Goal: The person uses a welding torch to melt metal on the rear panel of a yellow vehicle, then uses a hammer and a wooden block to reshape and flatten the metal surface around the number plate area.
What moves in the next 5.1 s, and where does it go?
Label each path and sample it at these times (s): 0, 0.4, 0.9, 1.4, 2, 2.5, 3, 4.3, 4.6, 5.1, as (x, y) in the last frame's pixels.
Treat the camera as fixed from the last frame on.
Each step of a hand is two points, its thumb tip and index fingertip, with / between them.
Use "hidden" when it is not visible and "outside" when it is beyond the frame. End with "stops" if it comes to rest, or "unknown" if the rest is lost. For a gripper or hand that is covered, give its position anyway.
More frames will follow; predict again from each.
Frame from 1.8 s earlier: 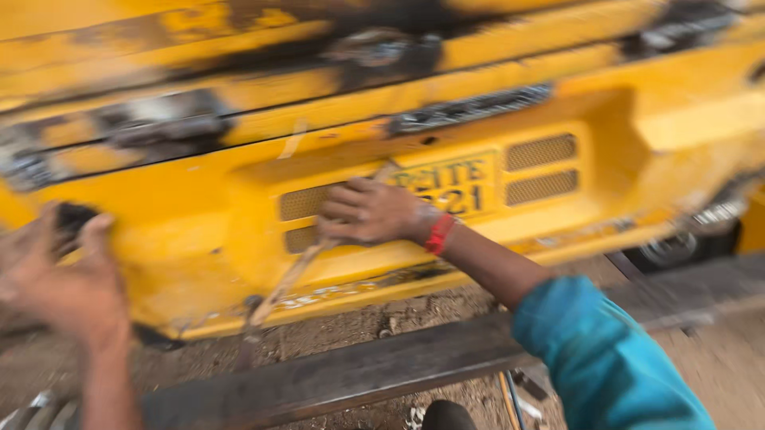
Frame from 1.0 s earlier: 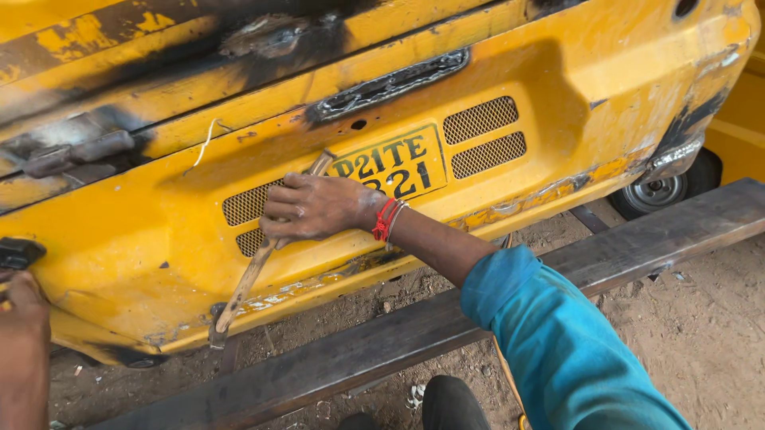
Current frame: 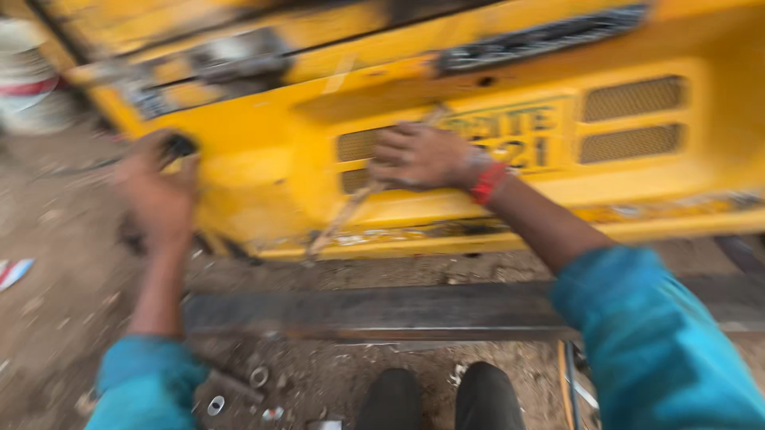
black screw knob: (177, 147) (161, 140) (163, 140) (164, 145) (165, 143) (159, 144) (164, 147) (163, 142) (157, 142) (156, 147)
left hand: (188, 165)/(168, 140) (181, 138)/(144, 123) (180, 146)/(146, 133) (185, 153)/(136, 119) (164, 158)/(155, 120) (175, 150)/(137, 134) (185, 159)/(155, 125) (154, 154)/(170, 145) (177, 157)/(142, 124) (178, 152)/(141, 131)
right hand: (382, 178)/(376, 165) (370, 183)/(364, 161) (373, 180)/(364, 160) (375, 177)/(364, 160) (379, 172)/(361, 162) (379, 172)/(362, 163) (371, 180)/(364, 159) stops

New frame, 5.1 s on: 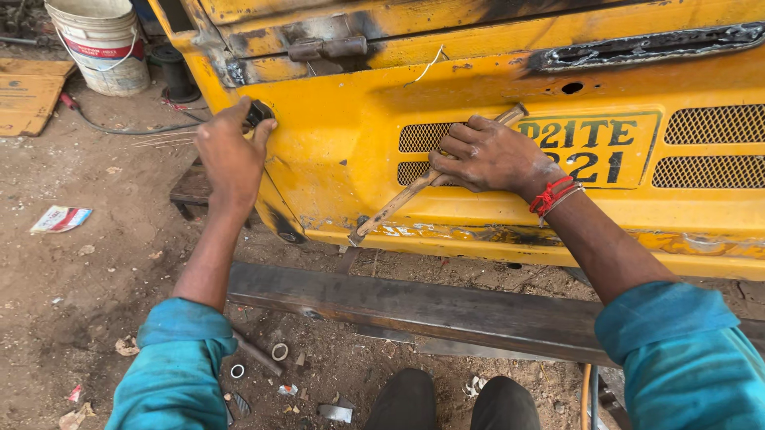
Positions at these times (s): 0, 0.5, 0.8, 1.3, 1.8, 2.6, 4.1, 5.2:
wooden-handled hammer: (428, 178) (431, 177) (424, 180) (430, 184) (602, 129) outside (750, 194) (734, 186)
left hand: (273, 123)/(247, 98) (274, 122)/(249, 93) (274, 122)/(242, 111) (271, 121)/(255, 107) (296, 93)/(286, 50) (365, 2)/outside (358, 23)/outside (341, 27)/outside
right hand: (441, 175)/(438, 157) (442, 176)/(443, 158) (442, 178)/(439, 161) (444, 176)/(447, 165) (641, 175)/(673, 151) outside (715, 236)/(701, 209) (740, 227)/(750, 181)

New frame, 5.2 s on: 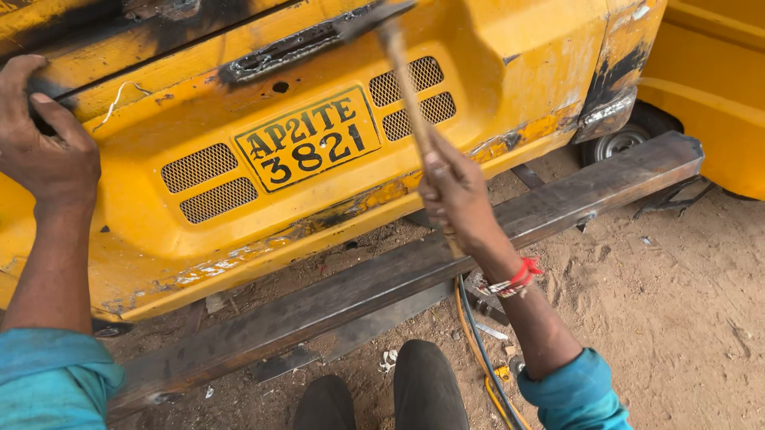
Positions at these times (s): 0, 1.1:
wooden-handled hammer: (418, 125) (455, 336)
left hand: (31, 118)/(42, 80) (74, 301)/(73, 277)
right hand: (431, 152)/(429, 117) (461, 354)/(459, 342)

